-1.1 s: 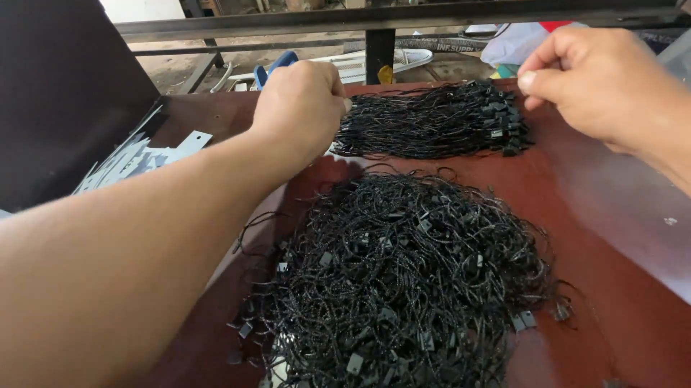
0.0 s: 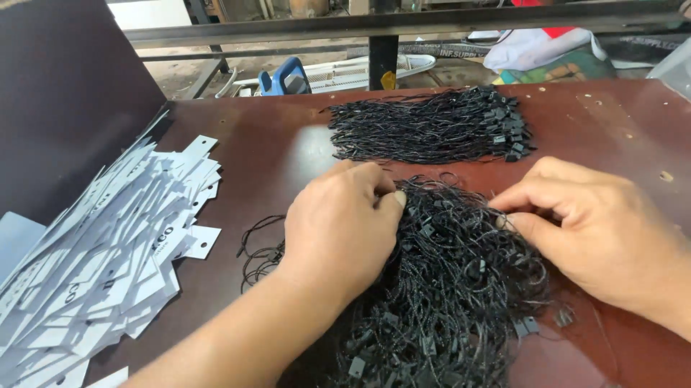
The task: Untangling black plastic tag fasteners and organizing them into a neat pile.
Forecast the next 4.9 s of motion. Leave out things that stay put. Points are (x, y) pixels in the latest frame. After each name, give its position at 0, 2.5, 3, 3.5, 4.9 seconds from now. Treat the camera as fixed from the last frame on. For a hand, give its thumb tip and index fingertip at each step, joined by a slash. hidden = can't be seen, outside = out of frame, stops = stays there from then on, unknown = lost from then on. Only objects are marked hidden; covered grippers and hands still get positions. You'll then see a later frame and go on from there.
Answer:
black string tag fastener: hidden (558, 9) (467, 80) (459, 67) hidden
left hand: (394, 190)/(391, 200) (530, 56)/(532, 73) (448, 86)/(425, 87) (349, 56)/(358, 72) (331, 125)/(342, 125)

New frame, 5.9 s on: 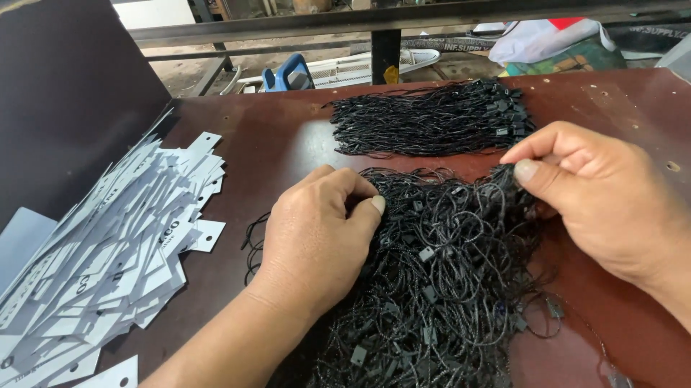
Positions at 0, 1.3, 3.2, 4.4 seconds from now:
black string tag fastener: (491, 185) (463, 193) (511, 70) hidden
left hand: (372, 200)/(376, 212) (413, 205)/(402, 208) (390, 157)/(396, 186) (329, 127)/(343, 112)
right hand: (518, 170)/(507, 169) (500, 195)/(493, 184) unknown

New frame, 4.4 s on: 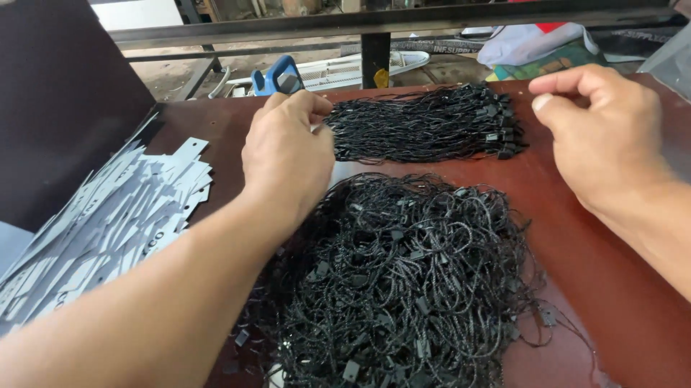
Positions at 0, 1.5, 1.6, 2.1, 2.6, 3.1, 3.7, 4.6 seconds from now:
black string tag fastener: hidden (485, 186) (485, 188) (491, 189) (488, 195) (484, 197) (501, 165) (540, 138)
left hand: (319, 134)/(333, 118) (345, 222)/(347, 236) (345, 223)/(348, 237) (489, 169)/(482, 156) (471, 176)/(477, 187) (473, 173)/(466, 197) (466, 154)/(467, 173) (492, 139)/(484, 185)
right hand: (540, 107)/(528, 95) (506, 168)/(497, 172) (509, 172)/(496, 178) (501, 196)/(502, 179) (502, 200)/(501, 190) (493, 199)/(492, 185) (540, 126)/(534, 140) (583, 113)/(573, 121)

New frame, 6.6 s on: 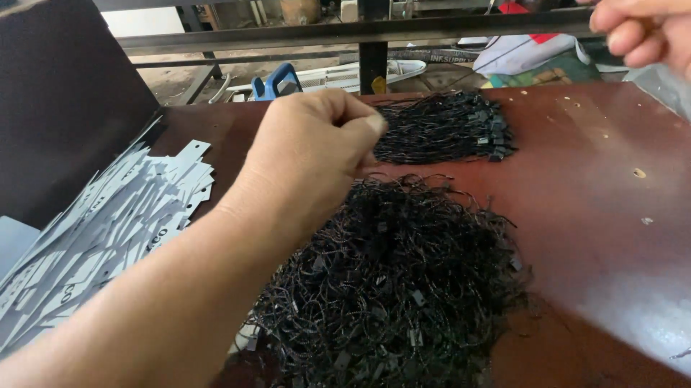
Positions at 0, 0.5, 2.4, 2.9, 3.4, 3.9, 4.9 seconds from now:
black string tag fastener: (491, 56) (420, 117) hidden hidden hidden hidden hidden
black string tag fastener: hidden hidden (472, 61) (420, 121) hidden hidden hidden
black string tag fastener: hidden hidden hidden hidden hidden (459, 217) (497, 181)
left hand: (377, 124)/(377, 149) (329, 123)/(332, 130) (370, 109)/(377, 133) (334, 126)/(338, 135) (340, 130)/(350, 135) (407, 198)/(404, 208) (439, 164)/(407, 133)
right hand: outside (503, 106)/(503, 108) (568, 33)/(555, 30) (496, 114)/(495, 113) (492, 139)/(481, 134) (482, 216)/(473, 216) (525, 113)/(524, 97)

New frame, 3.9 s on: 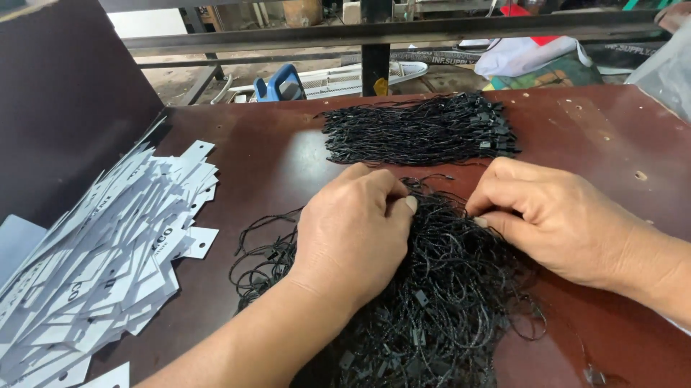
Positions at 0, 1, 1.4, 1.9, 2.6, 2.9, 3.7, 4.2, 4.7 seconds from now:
black string tag fastener: (459, 218) (496, 182) (515, 65) (517, 82) (530, 56) (452, 111) (419, 128) hidden hidden
left hand: (407, 199)/(404, 209) (439, 166)/(408, 135) (457, 137)/(456, 162) (452, 196)/(460, 195) (502, 93)/(507, 100) (353, 137)/(358, 155) (332, 132)/(334, 134) (294, 143)/(286, 145) (300, 141)/(288, 147)
right hand: (482, 217)/(473, 218) (524, 116)/(524, 100) outside/(611, 7) unknown

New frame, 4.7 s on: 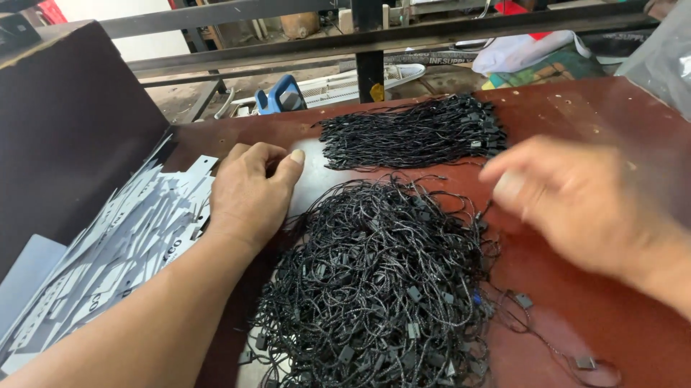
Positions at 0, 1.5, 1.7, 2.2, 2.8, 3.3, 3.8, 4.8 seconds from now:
left hand: (296, 153)/(286, 159) (409, 252)/(398, 222) stops
right hand: (498, 196)/(485, 184) (463, 284)/(432, 173) (462, 259)/(450, 180) (464, 275)/(437, 176) (459, 259)/(442, 182) (460, 267)/(435, 186) (463, 255)/(447, 177) (455, 205)/(443, 197)

